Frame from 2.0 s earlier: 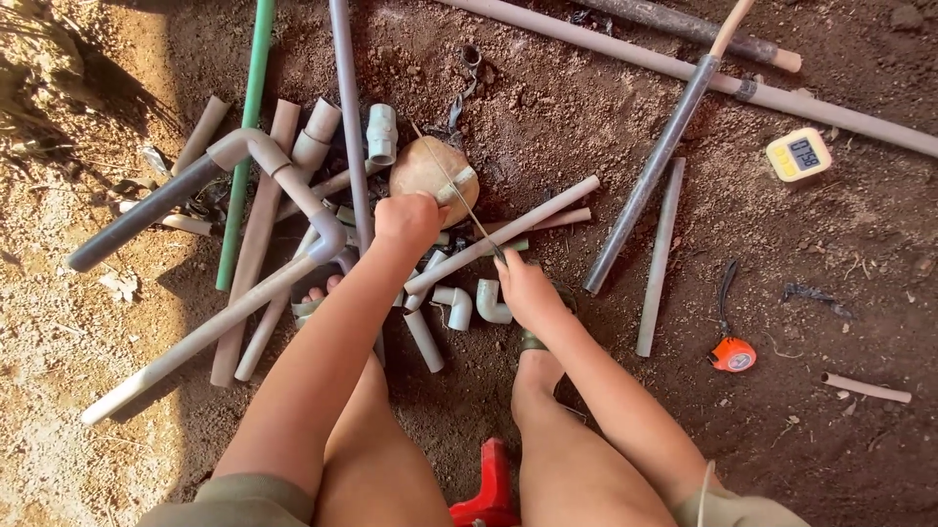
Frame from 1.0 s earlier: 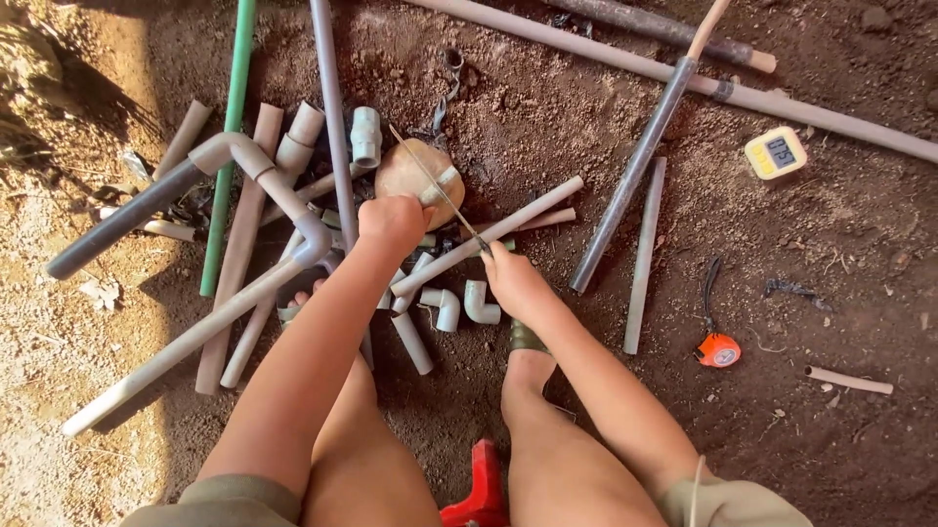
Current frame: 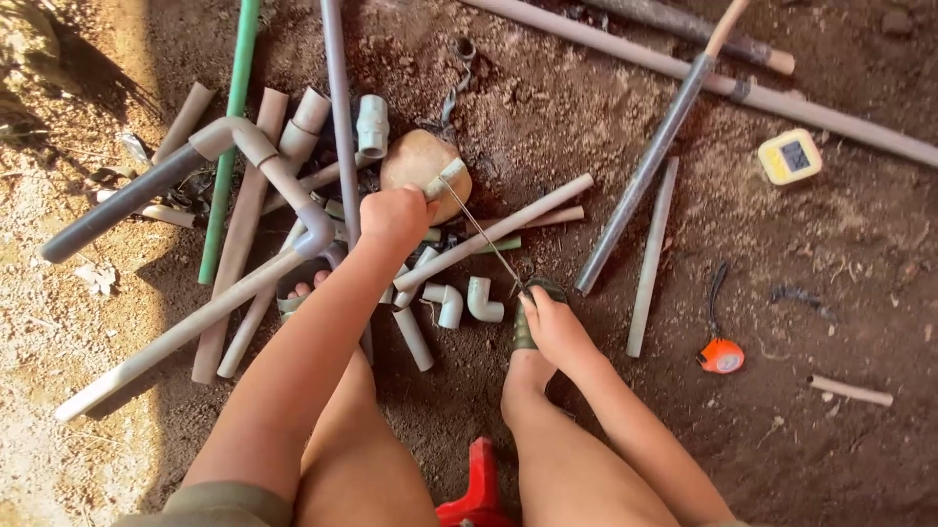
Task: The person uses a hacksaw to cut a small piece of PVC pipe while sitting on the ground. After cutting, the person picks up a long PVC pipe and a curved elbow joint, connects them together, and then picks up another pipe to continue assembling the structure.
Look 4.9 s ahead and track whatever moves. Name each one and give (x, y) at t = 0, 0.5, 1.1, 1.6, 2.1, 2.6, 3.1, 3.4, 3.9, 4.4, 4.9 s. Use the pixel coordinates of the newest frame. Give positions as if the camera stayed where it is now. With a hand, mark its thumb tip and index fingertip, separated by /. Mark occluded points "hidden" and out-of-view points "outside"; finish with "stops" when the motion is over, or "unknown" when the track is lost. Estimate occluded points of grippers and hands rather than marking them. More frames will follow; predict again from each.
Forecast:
hacksaw blade: (487, 239) (478, 232) (480, 228) (452, 200) (446, 196) (466, 224) (463, 225) (468, 223) (463, 219) (449, 204) (445, 205)
small pale green PVC pipe piece: (443, 180) (433, 177) (436, 175) (437, 173) (429, 166) (428, 167) (433, 177) (434, 173) stops
left hand: (434, 203)/(406, 207) (426, 206)/(396, 203) (408, 198)/(401, 197) (420, 196)/(400, 198) (402, 190)/(396, 176) (401, 188)/(395, 184) (403, 202)/(399, 181) (403, 205)/(397, 182) (400, 200)/(395, 176) (400, 202)/(394, 200) (399, 199)/(393, 194)
right hand: (524, 300)/(527, 289) (522, 297)/(526, 289) (527, 294)/(532, 284) (498, 258)/(502, 247) (491, 255)/(495, 242) (506, 281)/(511, 271) (499, 272)/(503, 262) (505, 275)/(510, 265) (503, 274)/(506, 264) (498, 258)/(502, 256) (493, 271)/(498, 263)

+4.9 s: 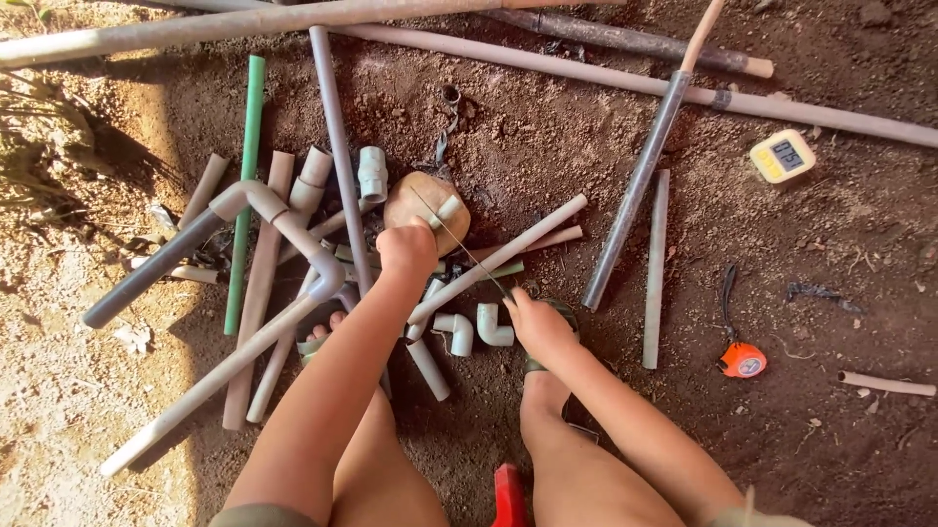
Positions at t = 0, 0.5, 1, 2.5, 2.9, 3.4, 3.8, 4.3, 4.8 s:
hacksaw blade: (462, 244) (462, 243) (478, 264) (477, 259) (484, 259) (483, 261) (475, 252) stops
left hand: (417, 240)/(412, 236) (415, 241)/(413, 239) (416, 238)/(411, 228) (417, 242)/(411, 237) (434, 240)/(409, 248) stops
right hand: (510, 306)/(515, 297) (510, 301)/(516, 293) (521, 316)/(527, 306) (527, 316)/(534, 304) (530, 313)/(540, 307) (524, 318)/(532, 313) (513, 301)/(516, 302) (515, 306)/(520, 301) (514, 303)/(526, 299)

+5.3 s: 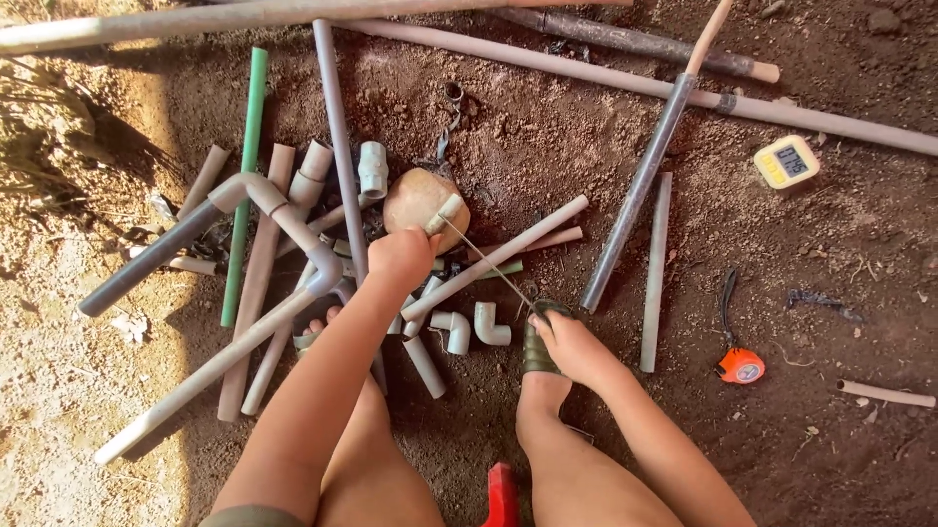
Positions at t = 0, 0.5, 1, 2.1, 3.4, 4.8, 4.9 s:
hacksaw blade: (488, 263) (485, 263) (486, 261) (492, 269) (466, 248) (520, 248) (543, 239)
small pale green PVC pipe piece: (443, 215) (443, 214) (435, 210) (443, 222) (447, 224) (435, 214) (425, 226)
left hand: (434, 236)/(410, 251) (435, 235)/(411, 250) (427, 231)/(404, 245) (433, 249)/(410, 260) (437, 248)/(409, 256) (422, 243)/(401, 258) (412, 246)/(390, 265)
right hand: (533, 320)/(540, 319) (524, 319)/(531, 310) (533, 318)/(542, 314) (544, 328)/(549, 324) (522, 308)/(510, 278) (561, 311)/(565, 302) (566, 304)/(571, 295)

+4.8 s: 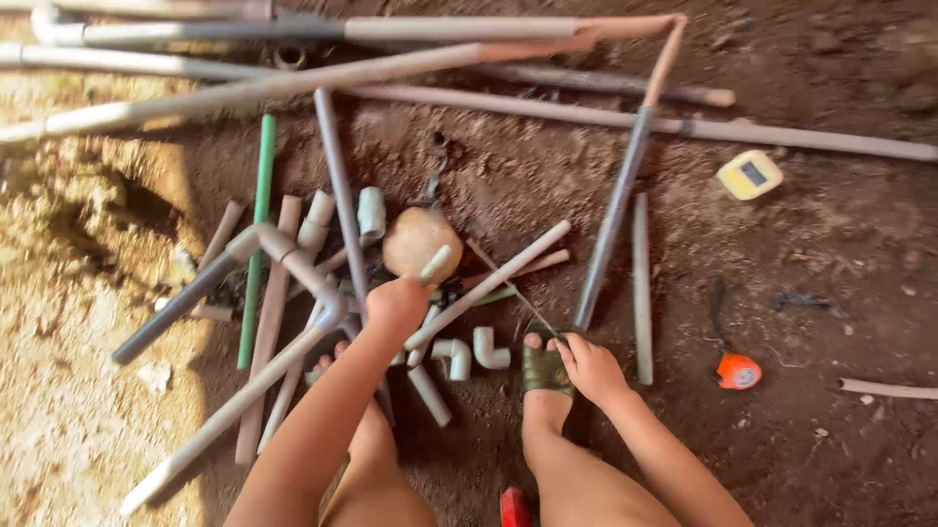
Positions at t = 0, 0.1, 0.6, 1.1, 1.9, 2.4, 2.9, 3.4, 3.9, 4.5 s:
hacksaw blade: (516, 293) (537, 283) (603, 268) (615, 284) stops
small pale green PVC pipe piece: (434, 265) (426, 276) (400, 318) stops
PVC pipe assembly with elbow joints: (314, 284) (314, 284) (314, 284) (314, 284) (314, 284) (314, 284) (314, 284) (314, 284) (297, 259) (289, 244)
long bent pipe with dark gray end: (614, 217) (614, 217) (614, 217) (614, 217) (614, 217) (709, 244) outside (630, 373) (589, 341) (603, 268)
left hand: (426, 294)/(407, 309) (417, 297)/(397, 316) (373, 331)/(362, 339) (298, 332)/(295, 324) (307, 391)/(281, 354) (377, 455)/(336, 421) outside (149, 423)/(135, 425) (248, 406)/(211, 391) (254, 391)/(230, 398)
right hand: (561, 352)/(565, 344) (565, 345)/(571, 337) (613, 317)/(632, 287) (651, 307)/(657, 312) (599, 299)/(611, 298) (620, 301)/(665, 230) outside/(801, 335) (599, 332)/(598, 302) (544, 339)/(561, 330) (585, 309)/(573, 307)

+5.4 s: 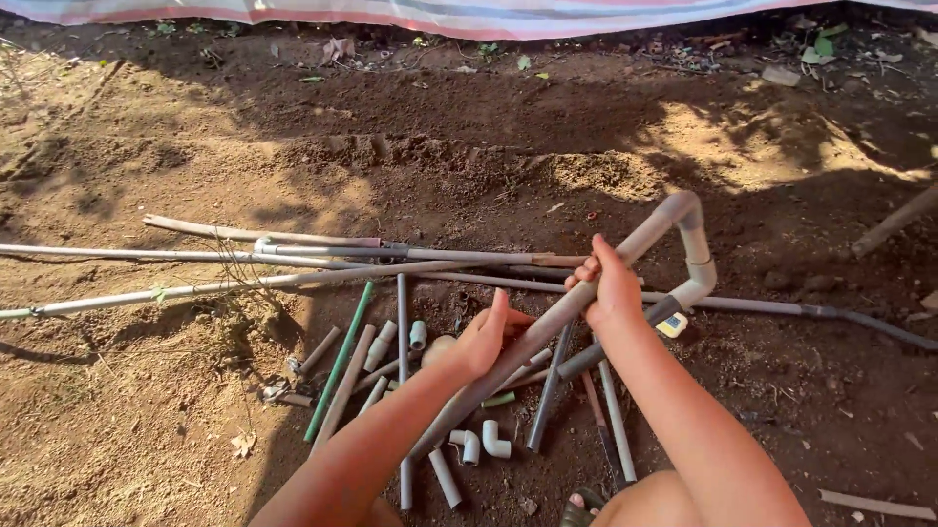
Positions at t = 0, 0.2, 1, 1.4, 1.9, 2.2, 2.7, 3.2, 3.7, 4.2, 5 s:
PVC pipe assembly with elbow joints: (667, 217) (730, 223) (542, 251) (558, 305) (558, 308) (564, 312) (524, 328) (521, 346) (500, 333) (495, 326) (505, 353)
left hand: (502, 294)/(533, 324) (510, 331)/(505, 339) (496, 322)/(482, 312) (512, 352)/(493, 338) (506, 363)/(496, 357) (509, 379)/(492, 374) (527, 346)/(508, 315) (509, 355)/(519, 320) (479, 342)/(483, 318) (478, 341)/(477, 317) (498, 338)/(485, 328)
right hand: (600, 238)/(600, 257) (638, 239)/(646, 258) (533, 281)/(543, 297) (585, 284)/(564, 283) (566, 286)/(568, 299) (566, 291)/(571, 298) (532, 314)/(525, 301) (544, 368)/(563, 365) (518, 336)/(530, 331) (515, 318)/(527, 319) (515, 372)/(518, 375)

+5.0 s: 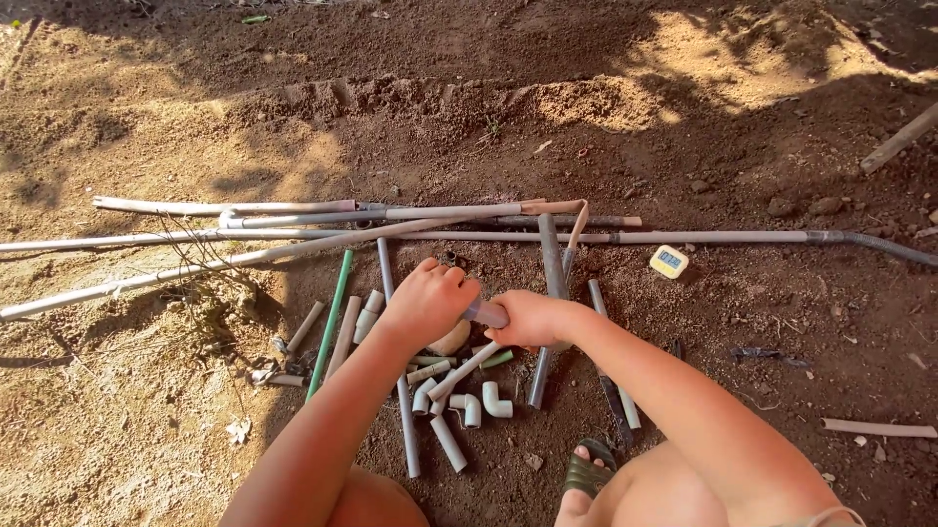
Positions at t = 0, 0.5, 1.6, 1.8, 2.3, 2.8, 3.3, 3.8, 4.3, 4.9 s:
PVC pipe assembly with elbow joints: (487, 313) (485, 308) (478, 289) (477, 288) (485, 290) (488, 286) (487, 288) (480, 324) (463, 295) (431, 220)
left hand: (474, 301)/(459, 292) (471, 304)/(458, 290) (443, 291)/(442, 289) (440, 293)/(440, 290) (473, 310)/(457, 283) (477, 297)/(450, 276) (476, 297)/(449, 280) (432, 302)/(443, 294) (423, 265)/(423, 277) (345, 229)/(371, 236)
right hand: (494, 334)/(498, 336) (495, 324)/(498, 306) (493, 286)/(502, 277) (492, 290)/(498, 278) (507, 287)/(517, 277) (516, 301)/(518, 279) (505, 306)/(509, 286) (578, 283)/(578, 278) (560, 271)/(571, 265) (506, 220)/(514, 259)

